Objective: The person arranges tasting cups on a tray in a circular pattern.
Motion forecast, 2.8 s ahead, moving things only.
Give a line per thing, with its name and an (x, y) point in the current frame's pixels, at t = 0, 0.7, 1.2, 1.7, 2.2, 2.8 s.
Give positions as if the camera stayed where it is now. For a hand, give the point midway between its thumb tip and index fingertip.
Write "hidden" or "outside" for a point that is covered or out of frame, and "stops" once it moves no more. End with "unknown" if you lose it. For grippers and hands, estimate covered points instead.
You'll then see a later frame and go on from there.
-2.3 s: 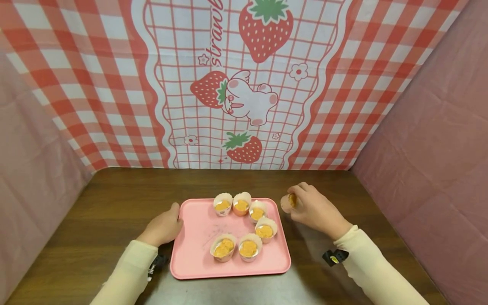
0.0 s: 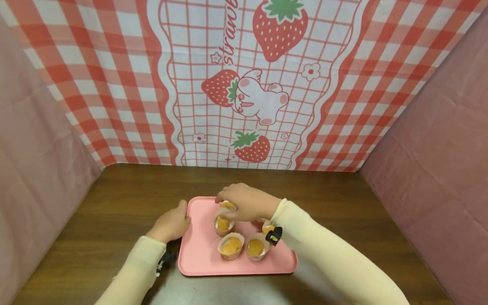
left hand: (193, 212) (194, 213) (194, 214) (195, 215) (194, 206) (193, 196)
right hand: (224, 209) (282, 194) (298, 194) (299, 195) (301, 193) (302, 192)

